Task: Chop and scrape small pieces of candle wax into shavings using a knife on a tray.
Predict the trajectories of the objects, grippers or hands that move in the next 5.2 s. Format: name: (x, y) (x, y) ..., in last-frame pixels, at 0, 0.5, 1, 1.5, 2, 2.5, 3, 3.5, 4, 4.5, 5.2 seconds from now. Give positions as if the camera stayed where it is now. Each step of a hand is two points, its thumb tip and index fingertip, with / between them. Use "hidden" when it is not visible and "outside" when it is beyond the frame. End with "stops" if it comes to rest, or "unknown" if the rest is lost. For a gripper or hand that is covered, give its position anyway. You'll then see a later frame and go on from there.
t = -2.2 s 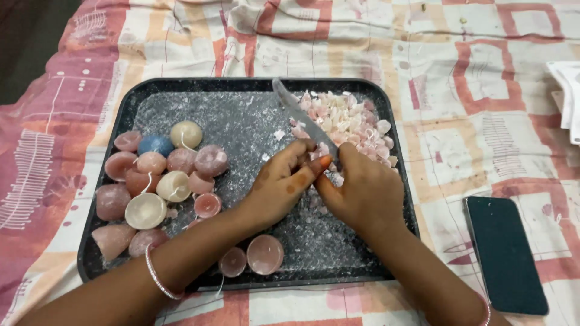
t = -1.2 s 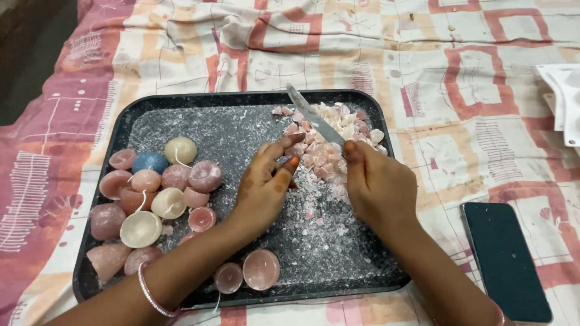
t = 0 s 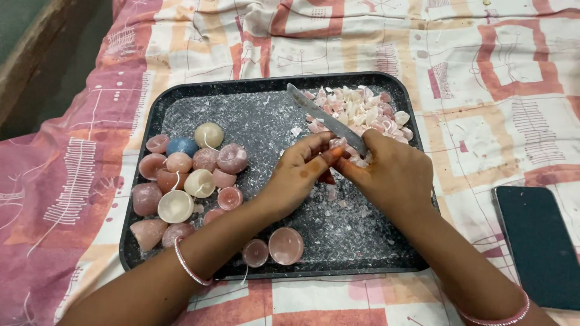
knife with cream handle: (353, 140) (355, 146) (357, 147) (351, 143) (358, 149) (363, 150) (357, 154) (397, 128) (383, 131) (379, 140) (383, 139)
small pink wax chunk: (338, 145) (335, 148) (351, 156) (342, 154) (346, 156) (350, 156) (349, 163) hidden hidden hidden hidden
larger pink wax chunk: hidden hidden hidden hidden hidden hidden hidden (346, 148) (346, 148) (340, 144) (305, 135)
left hand: (336, 150)/(347, 144) (339, 154)/(346, 152) (350, 151)/(355, 170) (350, 154)/(352, 167) (354, 159)/(344, 171) (357, 165)/(356, 161) (355, 169)/(346, 145) (358, 159)/(347, 136) (359, 168)/(339, 138) (338, 157)/(344, 130) (301, 145)/(292, 122)
right hand: (336, 159)/(368, 155) (337, 162)/(365, 158) (345, 165)/(372, 166) (344, 169)/(368, 167) (345, 172)/(372, 174) (351, 168)/(365, 166) (358, 169)/(373, 171) (393, 136)/(393, 134) (409, 142)/(397, 124) (400, 145)/(396, 142) (387, 161)/(399, 127)

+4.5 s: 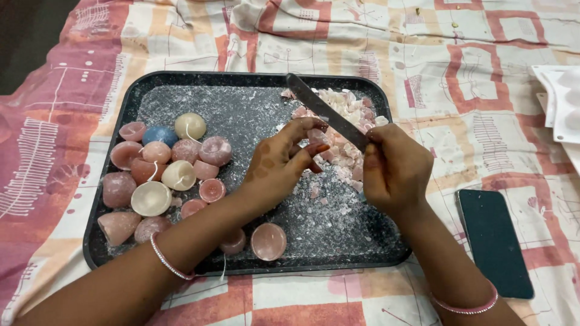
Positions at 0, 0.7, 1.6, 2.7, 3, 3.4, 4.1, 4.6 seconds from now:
knife with cream handle: (355, 136) (358, 136) (352, 160) (363, 174) (381, 185) (346, 200) (371, 140) (304, 165)
larger pink wax chunk: (317, 139) (282, 128) (246, 93) (256, 104) (256, 104) (264, 106) (272, 126) (277, 146)
pile of wax shavings: (341, 125) (341, 125) (347, 128) (339, 131) (339, 134) (343, 139) stops
left hand: (314, 151)/(321, 125) (277, 138)/(268, 114) (245, 98)/(227, 76) (254, 114)/(242, 88) (253, 116)/(239, 85) (264, 113)/(251, 96) (277, 130)/(262, 126) (281, 146)/(273, 144)
right hand: (376, 141)/(372, 138) (361, 158)/(373, 125) (360, 178)/(362, 161) (382, 183)/(376, 170) (396, 194)/(390, 180) (365, 208)/(358, 193) (375, 158)/(379, 162) (310, 181)/(316, 163)

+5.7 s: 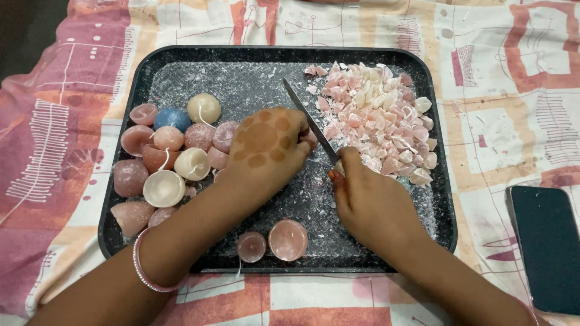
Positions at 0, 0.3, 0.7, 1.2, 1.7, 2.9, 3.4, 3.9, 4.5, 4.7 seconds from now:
left hand: (310, 140)/(303, 140) (307, 142)/(305, 142) (362, 53)/(321, 49) (364, 61)/(310, 50) (369, 66)/(312, 46) (368, 50)/(354, 56) (364, 98)/(323, 54) (366, 81)/(324, 51) (347, 76)/(304, 45) (346, 80)/(305, 46)
right hand: (334, 175)/(345, 163) (335, 177)/(345, 166) (341, 184)/(349, 175) (339, 180)/(352, 178) (336, 179)/(348, 179) (334, 183)/(348, 178) (336, 183)/(350, 175) (336, 172)/(353, 174) (336, 173)/(353, 177) (333, 171)/(353, 180)

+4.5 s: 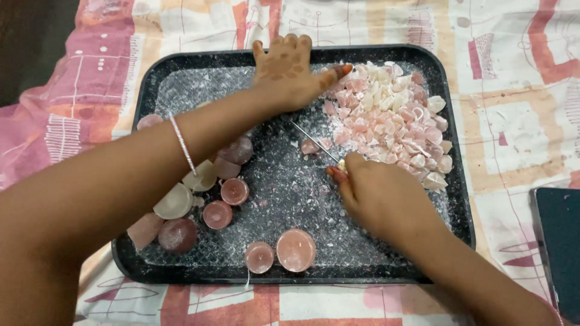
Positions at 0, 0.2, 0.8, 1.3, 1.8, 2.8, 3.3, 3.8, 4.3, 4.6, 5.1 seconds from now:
left hand: (347, 66)/(303, 35) (347, 69)/(303, 36) (341, 76)/(303, 44) (342, 79)/(301, 42) (342, 76)/(302, 37) (334, 59)/(307, 44) (335, 64)/(301, 42) (333, 62)/(299, 46) (351, 47)/(303, 27) (347, 60)/(309, 37) (342, 71)/(307, 40)

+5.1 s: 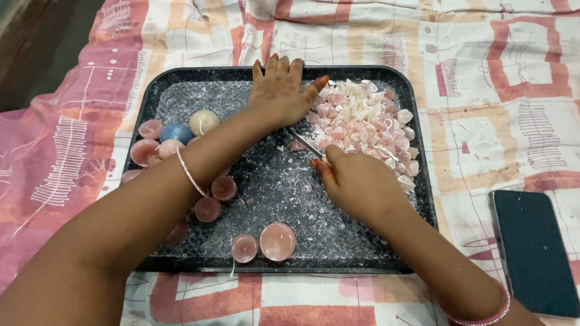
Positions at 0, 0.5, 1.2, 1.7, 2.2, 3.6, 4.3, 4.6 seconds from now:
knife with cream handle: (316, 151) (313, 155) (311, 159) (312, 160) (305, 158) (307, 178) (405, 105) (413, 103)
left hand: (325, 84)/(296, 58) (333, 93)/(295, 61) (332, 93)/(295, 59) (326, 81)/(294, 59) (323, 88)/(291, 56) (304, 105)/(280, 71) (286, 121)/(277, 111) (281, 110)/(267, 131)
right hand: (317, 163)/(334, 165) (314, 162)/(333, 169) (313, 165)/(332, 170) (312, 167)/(332, 172) (298, 165)/(321, 172) (305, 187)/(324, 192) (407, 105)/(388, 140) (434, 95)/(397, 141)

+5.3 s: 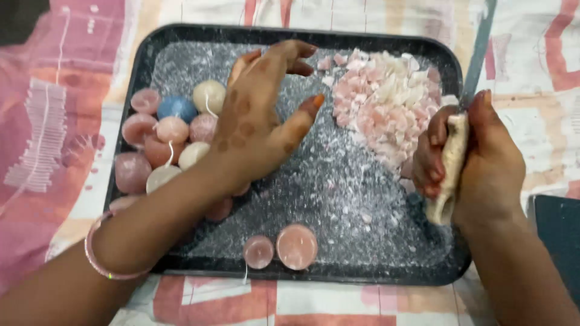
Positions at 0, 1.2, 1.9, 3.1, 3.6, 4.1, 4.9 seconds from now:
knife with cream handle: (466, 101) (442, 127) (419, 141) (351, 152) (351, 152) (351, 152) (390, 120)
round cream candle with wick: (209, 97) (209, 97) (287, 118) (288, 115) (288, 115) (291, 120) (296, 129)
left hand: (317, 101)/(309, 49) (319, 128)/(309, 116) (270, 128)/(282, 109) outside unknown
right hand: (498, 85)/(444, 130) (432, 127)/(447, 131) (407, 149)/(427, 143) outside unknown

